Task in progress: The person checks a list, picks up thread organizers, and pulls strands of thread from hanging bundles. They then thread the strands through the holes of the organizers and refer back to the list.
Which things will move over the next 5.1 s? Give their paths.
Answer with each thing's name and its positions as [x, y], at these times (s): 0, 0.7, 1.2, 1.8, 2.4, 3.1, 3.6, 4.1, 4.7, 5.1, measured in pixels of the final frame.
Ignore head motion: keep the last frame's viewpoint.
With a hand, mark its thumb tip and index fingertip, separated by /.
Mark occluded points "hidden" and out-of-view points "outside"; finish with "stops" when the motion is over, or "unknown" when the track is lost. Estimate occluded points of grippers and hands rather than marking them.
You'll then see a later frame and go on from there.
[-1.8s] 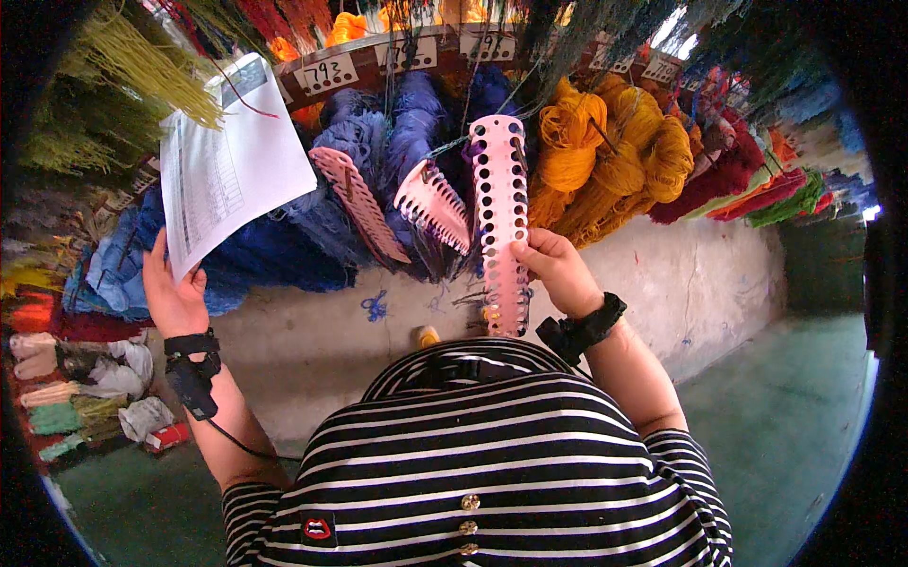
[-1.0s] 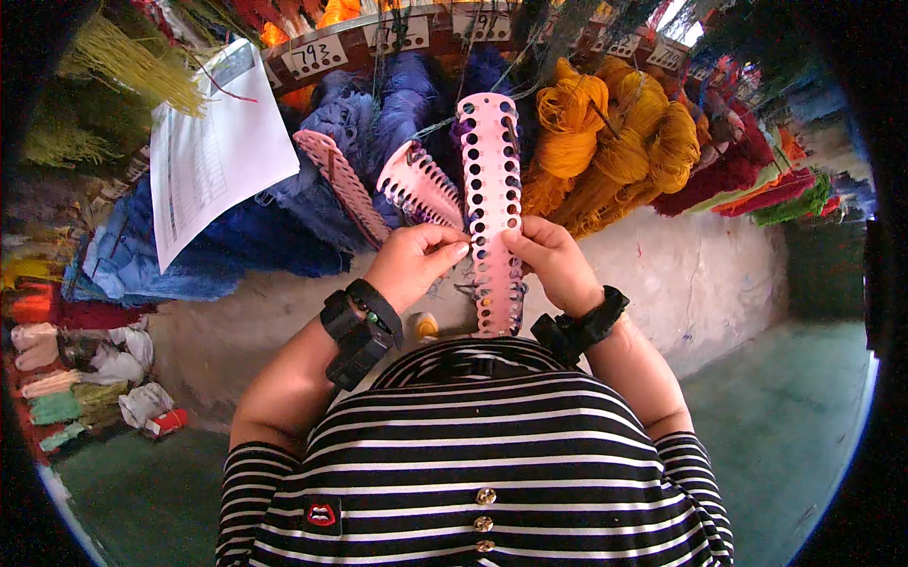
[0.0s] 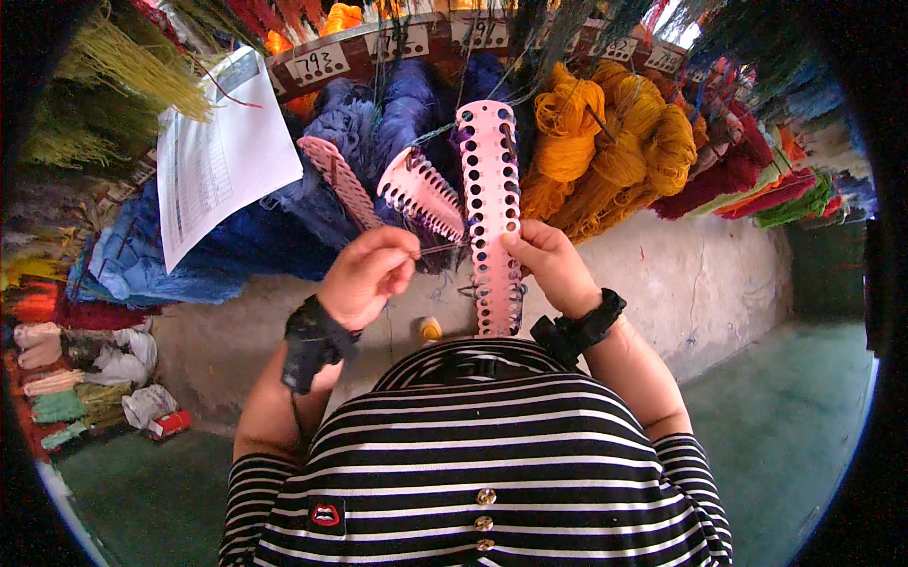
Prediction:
pink perforated thread organizer: [492, 217] [484, 198] [493, 172] [493, 172] [496, 170] [508, 207] [510, 213] [510, 212] [512, 209] [506, 204]
thin dark thread strand: [440, 249] [442, 264] [444, 274] [500, 234] [514, 205] [512, 231] [511, 239] [512, 240] [513, 237] [504, 225]
left hand: [406, 253]/[412, 252] [171, 385]/[169, 374] [430, 273]/[435, 272] [486, 229]/[485, 231] [492, 192]/[474, 188] [499, 230]/[484, 212] [501, 240]/[487, 211] [500, 246]/[486, 205] [499, 238]/[485, 202] [473, 236]/[465, 206]
right hand: [506, 239]/[497, 247] [494, 222]/[489, 229] [524, 229]/[541, 190] [511, 250]/[486, 234] [539, 216]/[536, 215] [533, 239]/[524, 246] [533, 251]/[523, 242] [532, 243]/[536, 245] [535, 243]/[523, 236] [537, 233]/[535, 224]

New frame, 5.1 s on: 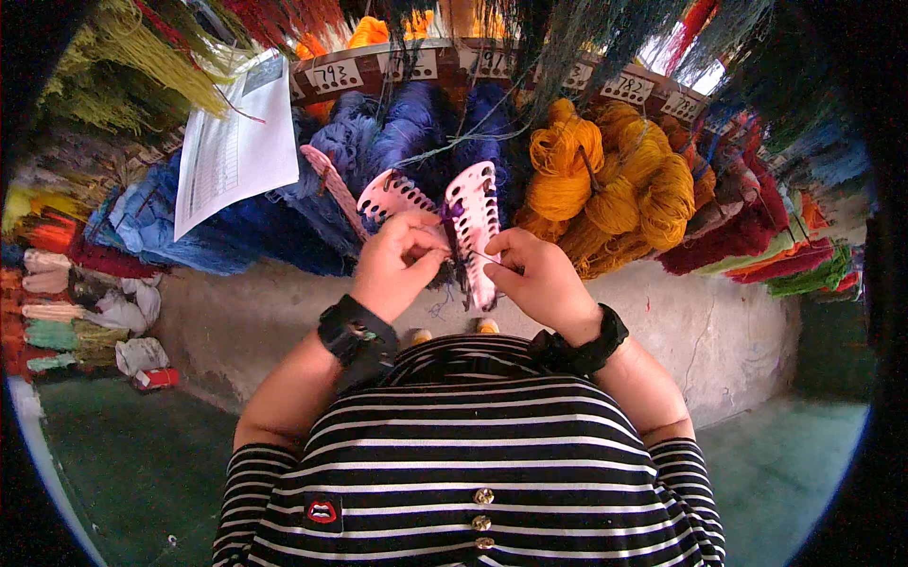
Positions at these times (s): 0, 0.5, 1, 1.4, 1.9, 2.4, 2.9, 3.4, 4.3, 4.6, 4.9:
stapled printed color list: [237, 142] [237, 142] [237, 142] [237, 142] [237, 142] [237, 142] [231, 149] [204, 170] [251, 246] [254, 242] [240, 260]
pink perforated thread organizer: [474, 231] [479, 216] [463, 238] [463, 238] [473, 240] [464, 249] [454, 235] [361, 256] stops
thin dark thread strand: [465, 251] [483, 257] [411, 260] [326, 249] hidden hidden hidden hidden hidden hidden hidden
left hand: [436, 256]/[432, 227] [465, 268]/[478, 230] [395, 266]/[389, 235] [257, 255]/[266, 244] [211, 300]/[211, 301] [143, 247]/[181, 223] [157, 217]/[176, 210] [163, 264]/[166, 243] [169, 313]/[188, 296] [159, 303]/[179, 285] [148, 309]/[163, 295]
right hand: [495, 263]/[496, 254] [497, 280]/[495, 267] [480, 249]/[482, 248] [483, 247]/[488, 259] [495, 236]/[494, 249] [488, 247]/[484, 257] [488, 246]/[485, 256] [420, 316]/[422, 309] [256, 300]/[262, 287] [281, 283]/[290, 270] [109, 272]/[104, 167]

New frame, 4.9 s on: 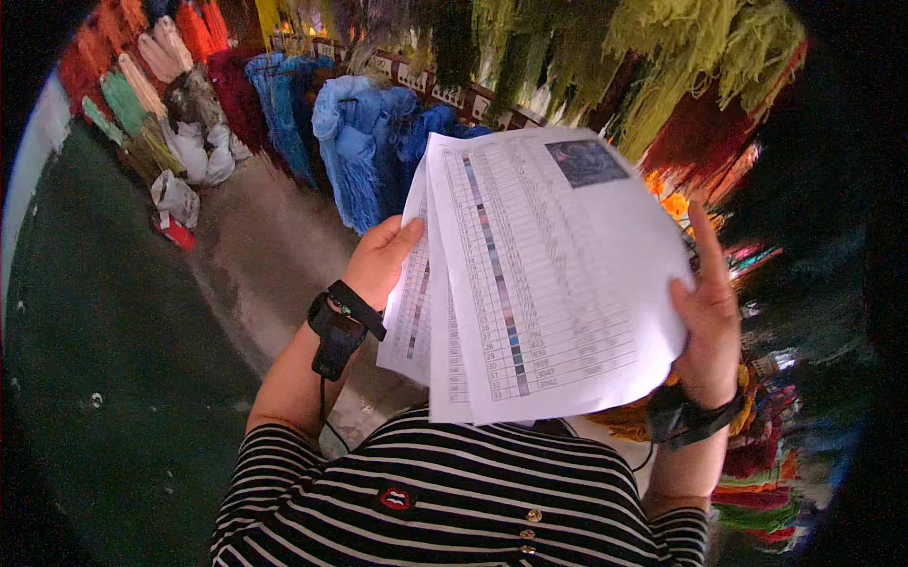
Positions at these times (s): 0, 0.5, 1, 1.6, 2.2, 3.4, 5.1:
stapled printed color list: [539, 276] [500, 256] [493, 250] [523, 267] [519, 226] [507, 230] [540, 242]
left hand: [416, 224]/[434, 227] [381, 191]/[426, 192] [388, 198]/[412, 196] [420, 191]/[439, 194] [425, 207]/[445, 209] [434, 203]/[457, 198] [472, 200]/[466, 163]
right hand: [676, 276]/[692, 209] [622, 308]/[598, 267] [614, 350]/[583, 284] [658, 363]/[628, 318] [775, 196]/[757, 187] [784, 194]/[762, 192] [605, 296]/[603, 266]

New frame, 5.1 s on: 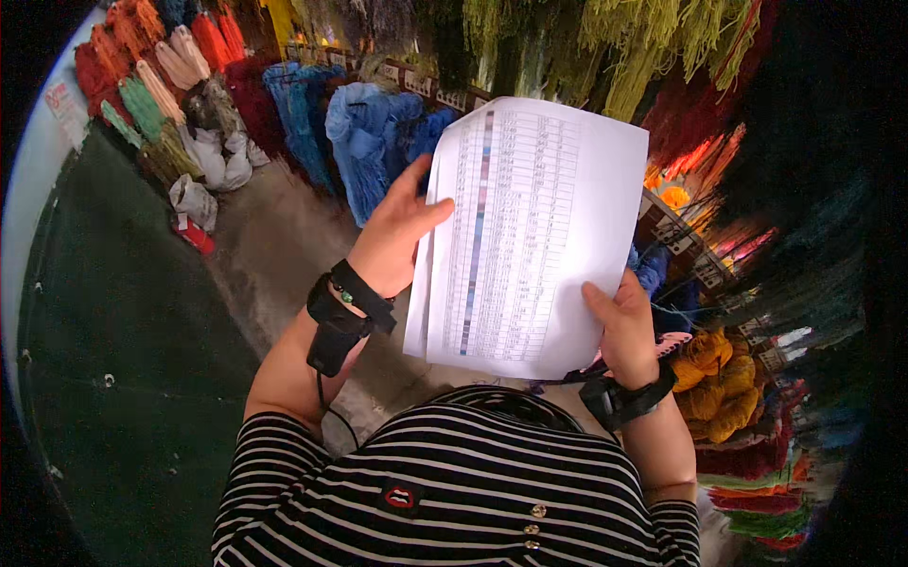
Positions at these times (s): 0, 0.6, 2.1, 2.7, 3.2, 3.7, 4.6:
left hand: [445, 195]/[444, 162] [467, 218]/[471, 196] [471, 278]/[466, 212] [472, 276]/[470, 222] [472, 283]/[468, 222] [474, 289]/[469, 216] [471, 293]/[465, 212]
right hand: [586, 288]/[586, 259] [585, 289]/[587, 258] [589, 304]/[588, 276] [588, 320]/[587, 300] stops

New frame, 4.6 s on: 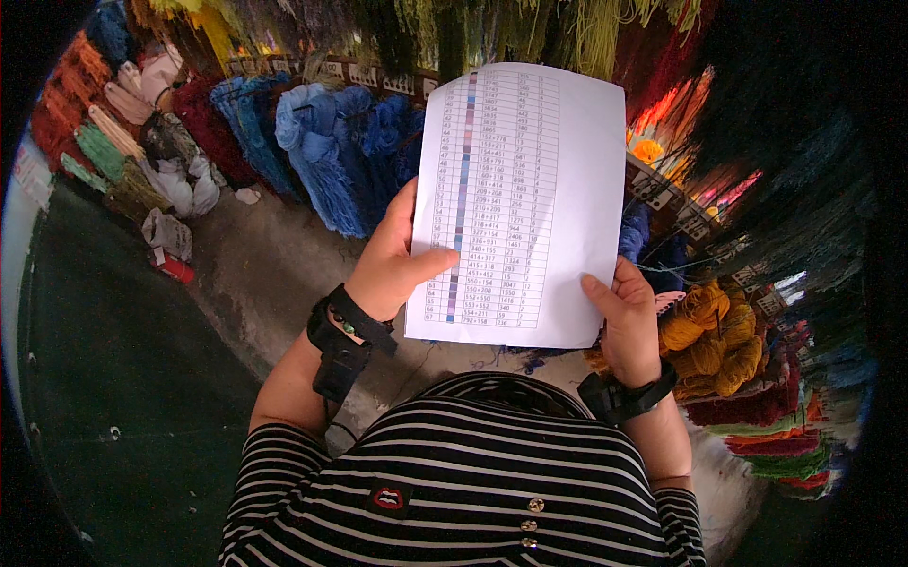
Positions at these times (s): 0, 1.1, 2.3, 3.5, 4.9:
stapled printed color list: [516, 208] [538, 181] [541, 176] [572, 241] [550, 200]
left hand: [458, 261]/[443, 176] [490, 233]/[469, 138] [491, 228]/[474, 139] [395, 174]/[401, 170] [435, 172]/[454, 166]
right hand: [588, 278]/[584, 260] [606, 258]/[612, 230] [608, 257]/[613, 254] [701, 352]/[702, 309] [655, 214]/[609, 200]

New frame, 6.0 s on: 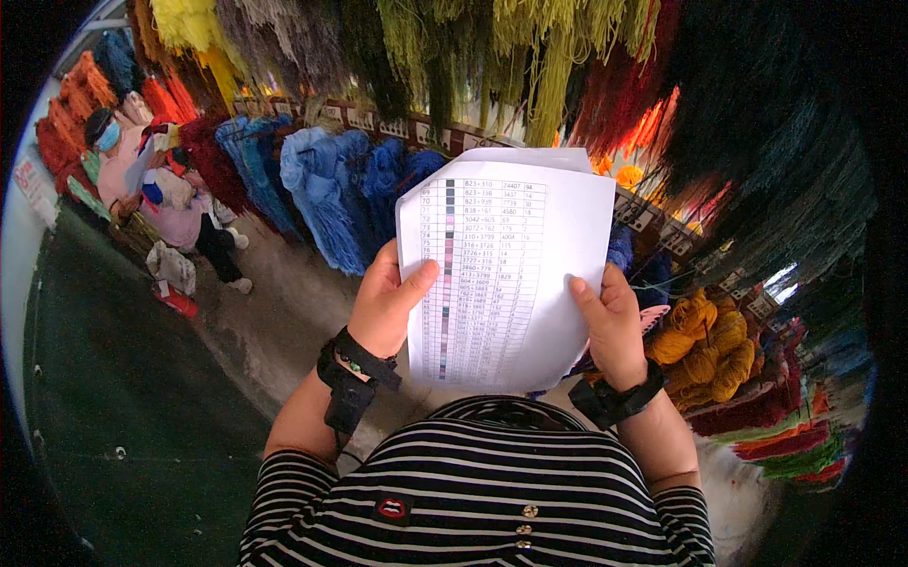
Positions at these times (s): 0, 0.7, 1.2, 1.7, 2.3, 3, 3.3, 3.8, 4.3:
stapled printed color list: [504, 269] [503, 275] [493, 291] [497, 290] [531, 258] [538, 258] [530, 259] [525, 233] [517, 232]
left hand: [435, 265]/[437, 235] [433, 249]/[447, 234] [439, 255]/[447, 241] [439, 262]/[444, 239] [487, 247]/[471, 180] [479, 248]/[478, 212] [474, 233]/[483, 221] [481, 203]/[485, 190] [444, 232]/[436, 202]
right hand: [576, 279]/[572, 270] [580, 278]/[567, 274] [556, 324]/[552, 307] [558, 328]/[554, 314] [587, 295]/[582, 284] [589, 288]/[586, 278] [596, 324]/[602, 302] [624, 338]/[628, 324] [608, 331]/[610, 318]

